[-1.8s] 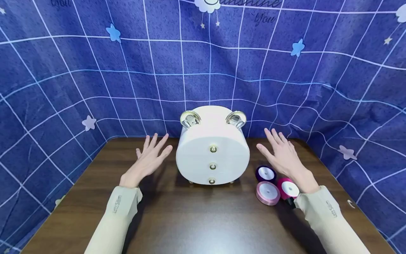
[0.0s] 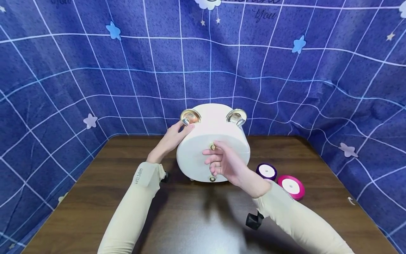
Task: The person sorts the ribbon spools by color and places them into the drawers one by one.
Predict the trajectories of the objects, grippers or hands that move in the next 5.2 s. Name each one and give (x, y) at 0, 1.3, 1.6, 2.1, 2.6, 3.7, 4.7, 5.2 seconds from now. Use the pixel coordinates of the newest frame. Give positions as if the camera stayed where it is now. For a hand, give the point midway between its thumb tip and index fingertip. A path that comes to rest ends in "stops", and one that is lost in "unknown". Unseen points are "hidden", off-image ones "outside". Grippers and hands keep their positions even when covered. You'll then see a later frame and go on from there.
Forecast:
dark purple ribbon spool: (266, 171) (266, 171) (266, 171) (266, 171) (266, 171) (266, 171) (265, 169) (266, 161)
white arch-topped drawer with gold knob: (213, 145) (214, 156) (215, 159) (215, 163) stops
right hand: (204, 148) (208, 166) (208, 171) (208, 177) (208, 182) (258, 146) (257, 166) (257, 157)

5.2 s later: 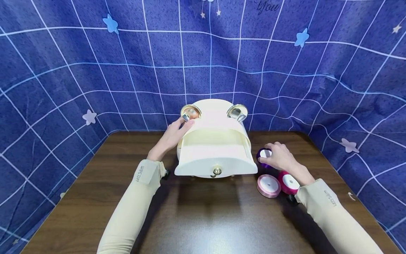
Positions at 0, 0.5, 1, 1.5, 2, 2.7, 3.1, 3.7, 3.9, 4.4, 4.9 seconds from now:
dark purple ribbon spool: (266, 157) (265, 142) (253, 132) (232, 135) (221, 142) (218, 145) stops
right hand: (258, 154) (256, 137) (243, 127) (221, 132) (211, 140) (211, 148) (214, 136) (210, 188) (205, 184) (207, 174) (208, 168)

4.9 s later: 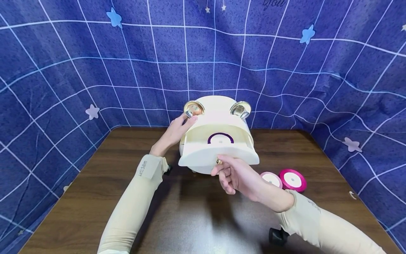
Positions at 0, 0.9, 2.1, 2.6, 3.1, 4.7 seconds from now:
white arch-topped drawer with gold knob: (219, 153) (218, 142) (219, 136) stops
white rectangular drawer with gold knob: hidden (216, 160) (217, 156) (217, 156) (218, 160) (219, 176)
right hand: (211, 165) (209, 150) (207, 161) (208, 159) (209, 167) (211, 190)

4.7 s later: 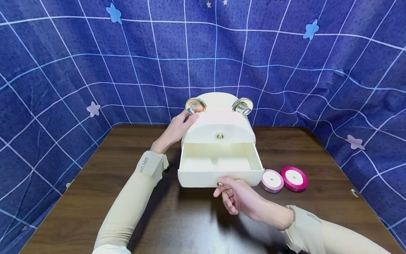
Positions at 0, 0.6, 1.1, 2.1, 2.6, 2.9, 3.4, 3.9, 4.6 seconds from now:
light pink ribbon spool: (272, 181) (272, 181) (272, 181) (274, 169) (276, 149) (271, 146) (240, 155) (226, 160) (223, 163)
right hand: (212, 188) (214, 196) (265, 152) (263, 169) (265, 148) (257, 146) (226, 154) (214, 159) (217, 193)

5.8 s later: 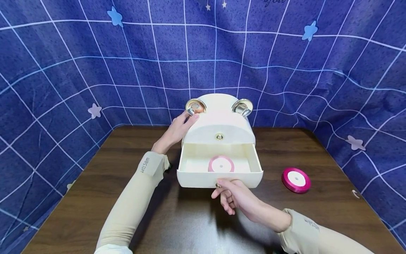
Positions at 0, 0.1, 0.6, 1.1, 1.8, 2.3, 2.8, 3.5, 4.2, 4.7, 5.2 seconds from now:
white rectangular drawer with gold knob: (219, 174) (219, 174) (220, 170) (219, 163) (219, 156) stops
white round-bottomed drawer with gold knob: hidden hidden hidden hidden (216, 168) (216, 168) (216, 168) (216, 168) (217, 167) (217, 174) (219, 180)
right hand: (210, 190) (210, 189) (210, 183) (211, 173) (209, 161) (208, 162) (210, 171) (209, 168) (209, 172) (209, 181) (210, 191)

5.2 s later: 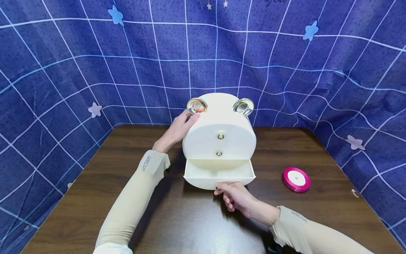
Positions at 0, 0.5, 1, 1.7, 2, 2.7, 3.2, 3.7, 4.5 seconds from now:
magenta ribbon spool: (296, 179) (296, 179) (296, 179) (295, 179) (292, 178) (271, 166) (246, 167) (228, 171) (218, 177)
right hand: (211, 190) (212, 198) (225, 195) (284, 174) (283, 175) (260, 163) (234, 165) (217, 169) (210, 212)

